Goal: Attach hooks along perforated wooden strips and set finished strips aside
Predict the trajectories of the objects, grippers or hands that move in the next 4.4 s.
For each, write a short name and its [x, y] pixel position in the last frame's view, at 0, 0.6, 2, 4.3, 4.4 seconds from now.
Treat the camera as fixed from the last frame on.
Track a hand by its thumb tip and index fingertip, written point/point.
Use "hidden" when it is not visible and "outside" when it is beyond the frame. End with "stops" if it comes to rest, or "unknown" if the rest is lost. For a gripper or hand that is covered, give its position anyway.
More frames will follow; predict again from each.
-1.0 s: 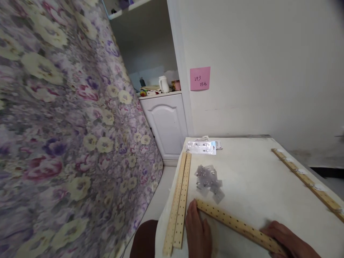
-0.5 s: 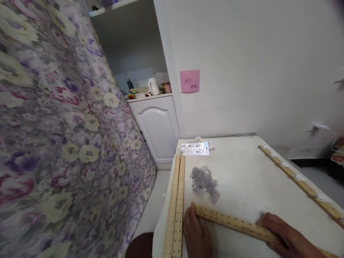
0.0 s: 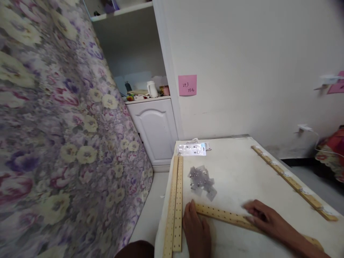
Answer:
perforated wooden strip: [253, 224] [246, 226] stops
clear adhesive hook: [212, 193] [212, 193] [203, 213] [196, 207] [196, 207]
left hand: [199, 222]/[192, 203] [199, 220]/[192, 202] [199, 211]/[197, 207] [193, 226]/[196, 215] [194, 226]/[196, 216]
right hand: [250, 218]/[245, 211] [217, 194]/[218, 195] [215, 207]/[209, 204] [199, 200]/[194, 196] [199, 202]/[194, 197]

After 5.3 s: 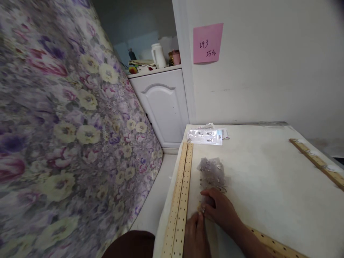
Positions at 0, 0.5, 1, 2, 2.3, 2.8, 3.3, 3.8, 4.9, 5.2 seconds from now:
clear adhesive hook: hidden [222, 187] [222, 187] [229, 188] [225, 205] [225, 231] [220, 225] [236, 242] [225, 220] [224, 219]
left hand: [198, 231]/[202, 214] [199, 234]/[201, 212] [200, 233]/[200, 215] [204, 233]/[204, 220] [209, 232]/[208, 222] [222, 239]/[226, 249] [217, 227]/[223, 244] [230, 233]/[230, 253] [226, 251]/[227, 227] [225, 250]/[226, 226]
right hand: [207, 206]/[202, 195] [207, 206]/[202, 193] [235, 200]/[232, 200] [235, 189]/[234, 193] [231, 203]/[229, 208] [226, 227]/[222, 226] [230, 225]/[223, 217] [232, 230]/[223, 222] [233, 211]/[230, 210] [231, 209]/[229, 209]

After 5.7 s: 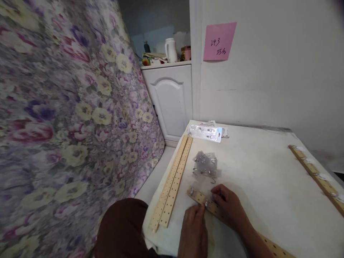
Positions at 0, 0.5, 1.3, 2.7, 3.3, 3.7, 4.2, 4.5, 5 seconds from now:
perforated wooden strip: [243, 229] [243, 229] [243, 229] [243, 229] [243, 229] [243, 229] [243, 229] [235, 219] [223, 226]
clear adhesive hook: [207, 202] [207, 203] [210, 203] [211, 206] [210, 220] [196, 246] stops
left hand: [202, 225]/[207, 205] [202, 225]/[207, 206] [198, 225]/[207, 205] [199, 225]/[207, 206] [199, 221]/[206, 207] [198, 223]/[205, 208] [199, 220]/[206, 217] [200, 222]/[206, 224] [201, 228]/[208, 227]
right hand: [215, 195]/[213, 195] [215, 196]/[213, 196] [216, 196]/[213, 195] [211, 200]/[212, 195] [211, 200]/[211, 192] [224, 199]/[223, 197] [221, 199]/[222, 202] [236, 230]/[232, 218] [222, 234]/[221, 228]

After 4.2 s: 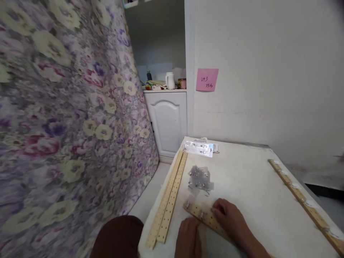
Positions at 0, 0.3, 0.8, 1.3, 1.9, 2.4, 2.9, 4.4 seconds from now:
perforated wooden strip: [231, 237] [230, 234] [220, 245] stops
clear adhesive hook: [210, 186] [210, 186] [210, 186] [210, 186] [218, 186] [219, 221] [211, 240] [214, 231]
left hand: [197, 231]/[203, 228] [198, 233]/[203, 234] [199, 238]/[205, 237] [201, 238]/[205, 233] [200, 236]/[206, 232] [204, 226]/[212, 230] [208, 231]/[210, 244] [200, 235]/[202, 241]
right hand: [216, 210]/[217, 213] [230, 241]/[226, 229] [218, 246]/[217, 240] [217, 199]/[217, 201] [224, 187]/[225, 193] [229, 222]/[230, 230] [223, 247]/[223, 256] [216, 223]/[218, 221]

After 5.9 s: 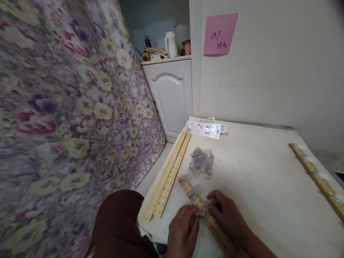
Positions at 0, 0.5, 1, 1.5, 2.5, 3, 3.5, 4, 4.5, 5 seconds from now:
left hand: [197, 218]/[200, 211] [195, 220]/[201, 213] [194, 222]/[203, 212] [194, 222]/[203, 214] [196, 219]/[203, 215] [192, 221]/[200, 213] [191, 223]/[203, 215] [193, 221]/[203, 214] [191, 223]/[201, 211] [190, 222]/[200, 212]
right hand: [212, 206]/[209, 202] [212, 206]/[209, 201] [213, 206]/[209, 201] [213, 207]/[209, 203] [210, 209]/[210, 201] [214, 205]/[213, 202] [207, 203]/[209, 203] [207, 204]/[210, 203] [207, 177]/[208, 181] [211, 180]/[210, 183]

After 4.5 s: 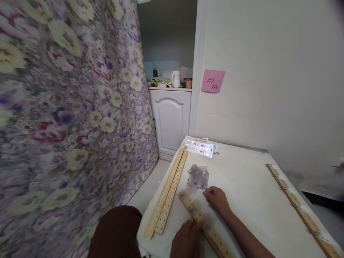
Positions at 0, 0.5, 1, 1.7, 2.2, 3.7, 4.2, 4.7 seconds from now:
clear adhesive hook: [203, 191] [203, 190] [228, 207] [220, 237] [219, 239] [223, 248] [223, 246] [223, 245]
left hand: [192, 240]/[201, 225] [192, 237]/[201, 226] [198, 235]/[204, 227] [225, 239]/[220, 243] [220, 240]/[220, 242] [220, 256]/[218, 256] [222, 254]/[219, 256] outside
right hand: [206, 192]/[207, 196] [209, 195]/[208, 198] [232, 213]/[232, 214] [231, 239]/[223, 241] [228, 238]/[222, 242] [225, 240]/[229, 243] [228, 239]/[230, 242] [228, 238]/[230, 242]

